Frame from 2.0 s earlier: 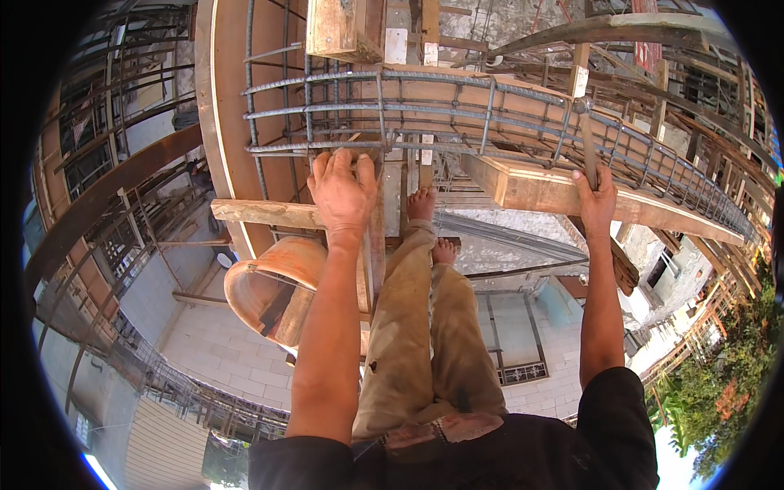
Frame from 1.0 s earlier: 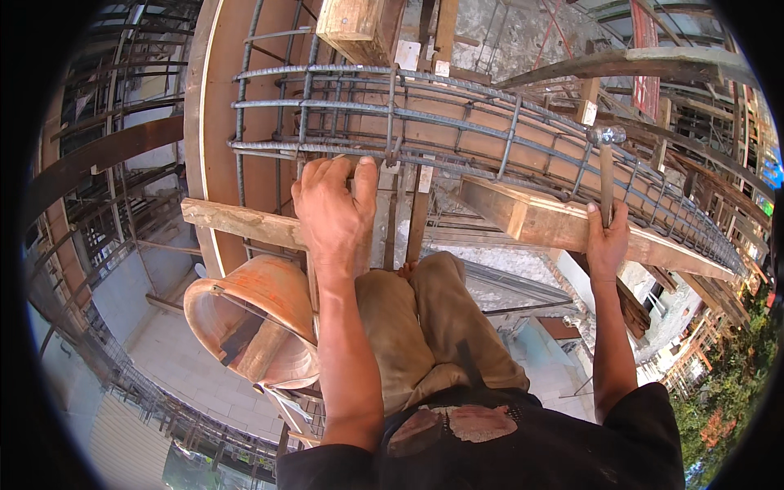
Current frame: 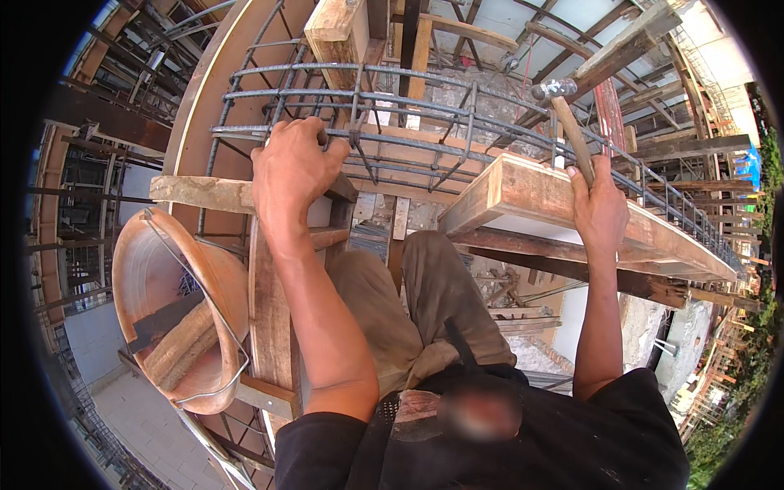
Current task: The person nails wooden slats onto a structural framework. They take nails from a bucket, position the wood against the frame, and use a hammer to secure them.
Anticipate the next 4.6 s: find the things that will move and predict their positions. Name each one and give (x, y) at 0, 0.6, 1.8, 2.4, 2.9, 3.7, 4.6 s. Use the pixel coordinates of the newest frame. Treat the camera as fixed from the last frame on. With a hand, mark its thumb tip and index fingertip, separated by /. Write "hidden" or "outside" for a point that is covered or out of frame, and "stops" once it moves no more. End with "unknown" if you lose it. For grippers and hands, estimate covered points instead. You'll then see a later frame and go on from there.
wooden-handled hammer: (571, 129) (574, 129) (413, 246) (388, 233) (407, 237) (397, 230) (393, 235)
left hand: (338, 145)/(317, 141) (335, 145)/(316, 136) (328, 159)/(308, 151) (313, 161)/(291, 151) (320, 159)/(303, 152) (370, 186)/(367, 178) (334, 203)/(335, 186)
right hand: (576, 172)/(593, 169) (577, 168)/(595, 163) (408, 246)/(409, 255) (387, 234)/(383, 243) (389, 233)/(392, 241) (392, 229)/(393, 230) (389, 228)/(388, 234)

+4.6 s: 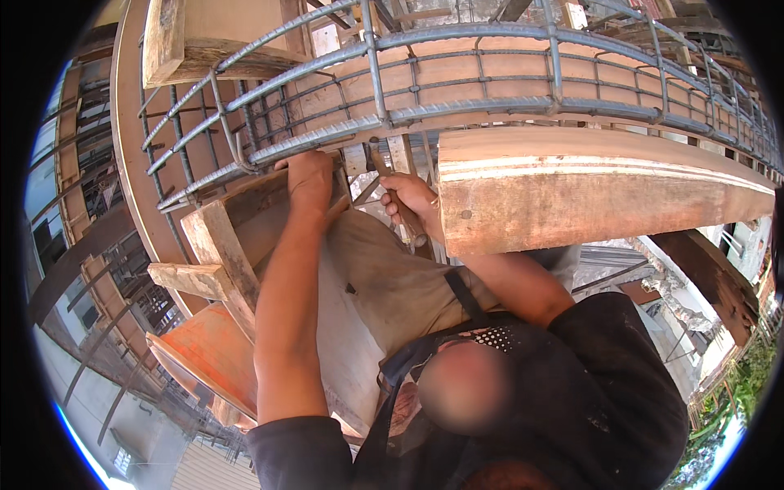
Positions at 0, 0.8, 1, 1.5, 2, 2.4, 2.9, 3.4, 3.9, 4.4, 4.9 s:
wooden-handled hammer: (392, 186) (370, 192) (393, 189) (371, 195) (380, 203) (389, 199) (387, 191) (410, 190) (400, 185) (411, 189) (406, 181)
left hand: (317, 177)/(311, 158) (322, 177)/(317, 168) (321, 171)/(317, 167) (319, 176)/(315, 171) (323, 175)/(319, 170) (332, 193)/(319, 170) (320, 173)/(318, 169) (363, 197)/(346, 177) (302, 156)/(298, 172) (304, 161)/(309, 169) (333, 183)/(326, 188)
right hand: (384, 181)/(386, 186) (375, 196)/(377, 195) (381, 196)/(385, 196) (366, 198)/(370, 199) (371, 205)/(374, 205) (377, 207)/(379, 210) (385, 203)/(384, 198) (407, 209)/(407, 195) (417, 217)/(416, 191) (412, 209)/(419, 201) (408, 202)/(414, 195)

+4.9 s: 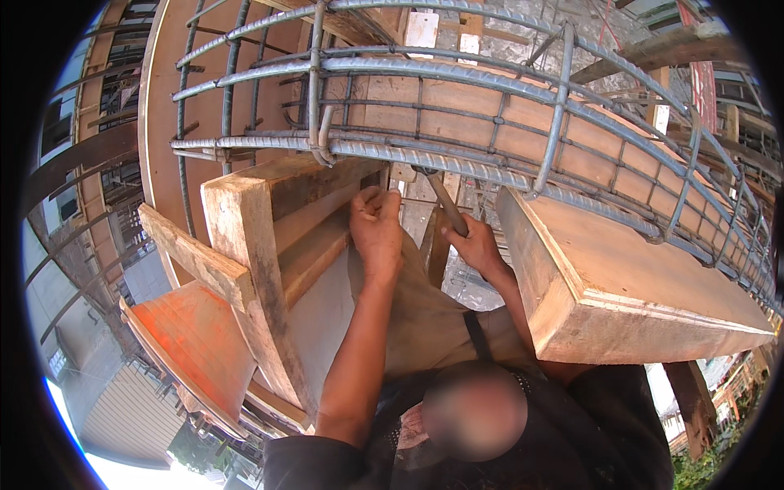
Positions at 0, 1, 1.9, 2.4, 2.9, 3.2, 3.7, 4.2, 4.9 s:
wooden-handled hammer: (448, 206) (429, 195) (434, 187) (448, 200) (433, 204) (417, 220) (421, 229) (413, 227) (434, 197)
left hand: (384, 187)/(370, 187) (350, 160)/(342, 147) (365, 156)/(358, 146) (368, 157)/(371, 148) (363, 160)/(368, 137) (365, 164)/(365, 150) (365, 169)/(362, 156) (363, 169)/(365, 155) (368, 165)/(368, 158)
right hand: (444, 229)/(450, 223) (426, 220)/(436, 222) (427, 210)/(433, 213) (426, 209)/(430, 211) (427, 213)/(431, 228) (426, 194)/(411, 208) (419, 211)/(405, 232) (413, 203)/(404, 225) (420, 217)/(428, 217)

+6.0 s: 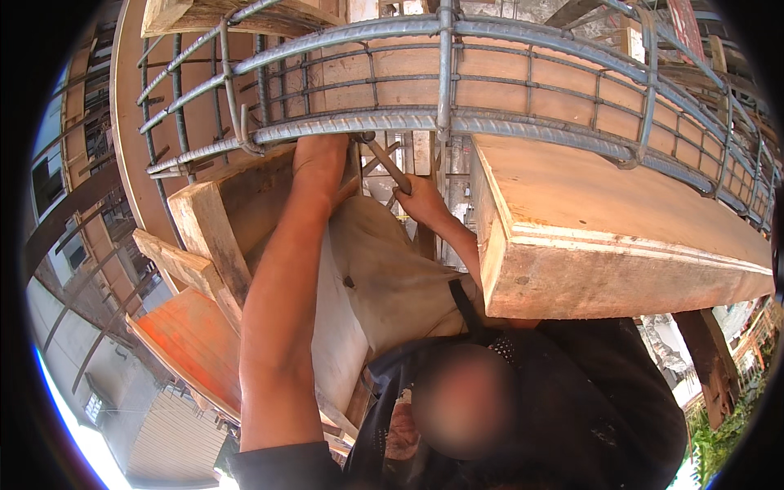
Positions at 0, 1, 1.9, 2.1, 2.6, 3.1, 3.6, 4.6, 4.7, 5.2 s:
wooden-handled hammer: (390, 167) (420, 179) (386, 205) (365, 200) (400, 170) (384, 167) (397, 164) (419, 167) (410, 166) (590, 229)
left hand: (334, 138)/(337, 120) (332, 147)/(333, 139) (323, 144)/(332, 121) (325, 152)/(332, 128) (328, 145)/(333, 126) (334, 148)/(338, 118) (337, 138)/(340, 106) (380, 173)/(374, 169) (289, 190)/(259, 173) (229, 171)/(208, 130)
right hand: (391, 189)/(400, 187) (412, 164)/(411, 177) (371, 191)/(371, 207) (352, 182)/(352, 199) (409, 199)/(419, 193) (384, 191)/(394, 192) (389, 190)/(396, 194) (420, 188)/(429, 180) (417, 195)/(428, 186) (527, 239)/(547, 216)

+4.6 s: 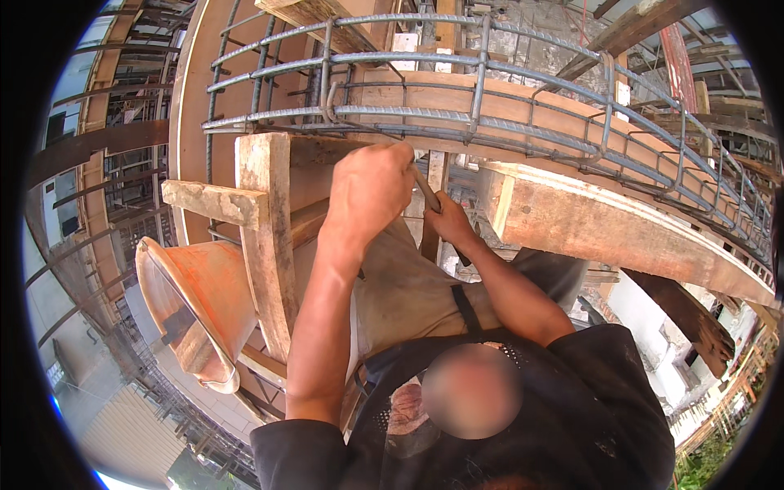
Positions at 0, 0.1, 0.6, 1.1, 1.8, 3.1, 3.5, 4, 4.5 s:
wooden-handled hammer: (428, 192) (420, 190) (572, 214) (552, 173) (495, 237) (744, 376) (748, 367) (454, 264) (421, 184)
left hand: (407, 171)/(402, 169) (356, 146)/(337, 128) (297, 133)/(282, 101) (295, 135)/(298, 105) (286, 124)/(287, 97) (284, 138)/(273, 112) (274, 142)/(262, 113) (284, 143)/(269, 118) (291, 151)/(273, 115)
right hand: (427, 210)/(435, 205) (423, 216)/(434, 209) (523, 228)/(538, 211) (513, 207)/(533, 201) (442, 267)/(456, 267) (748, 320)/(747, 312) (747, 311)/(746, 305) (464, 278)/(475, 263) (405, 205)/(413, 212)

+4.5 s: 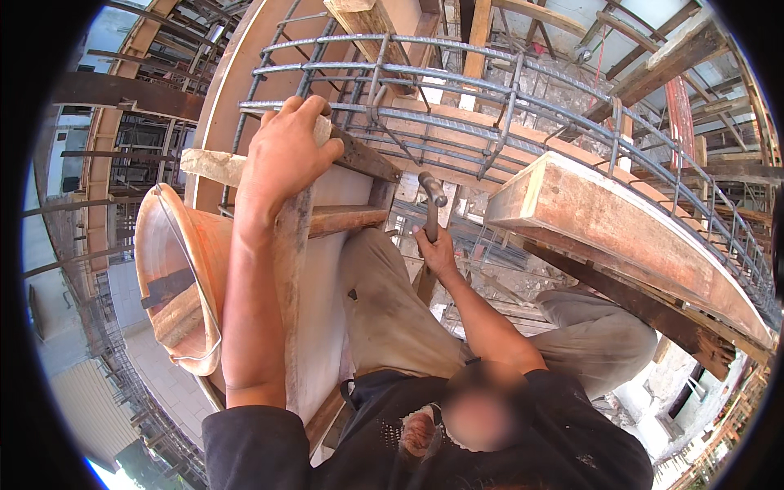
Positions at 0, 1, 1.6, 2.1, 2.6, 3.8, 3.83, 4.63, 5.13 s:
wooden-handled hammer: (432, 213) (428, 224) (418, 220) (414, 220) (420, 223) (409, 220) (413, 219) (397, 225) (414, 223)
left hand: (329, 144)/(320, 108) (416, 212)/(413, 194) (377, 183)/(375, 169) (380, 197)/(379, 181) (372, 186)/(368, 171) (375, 185)/(374, 168) (374, 185)/(372, 168) (379, 175)/(374, 175) (377, 181)/(375, 169)
right hand: (414, 231)/(420, 240) (421, 241)/(426, 243) (412, 238)/(418, 239) (407, 235)/(412, 241) (401, 222)/(400, 232) (401, 233)/(406, 243) (402, 231)/(406, 240) (393, 236)/(399, 245) (400, 234)/(403, 247)

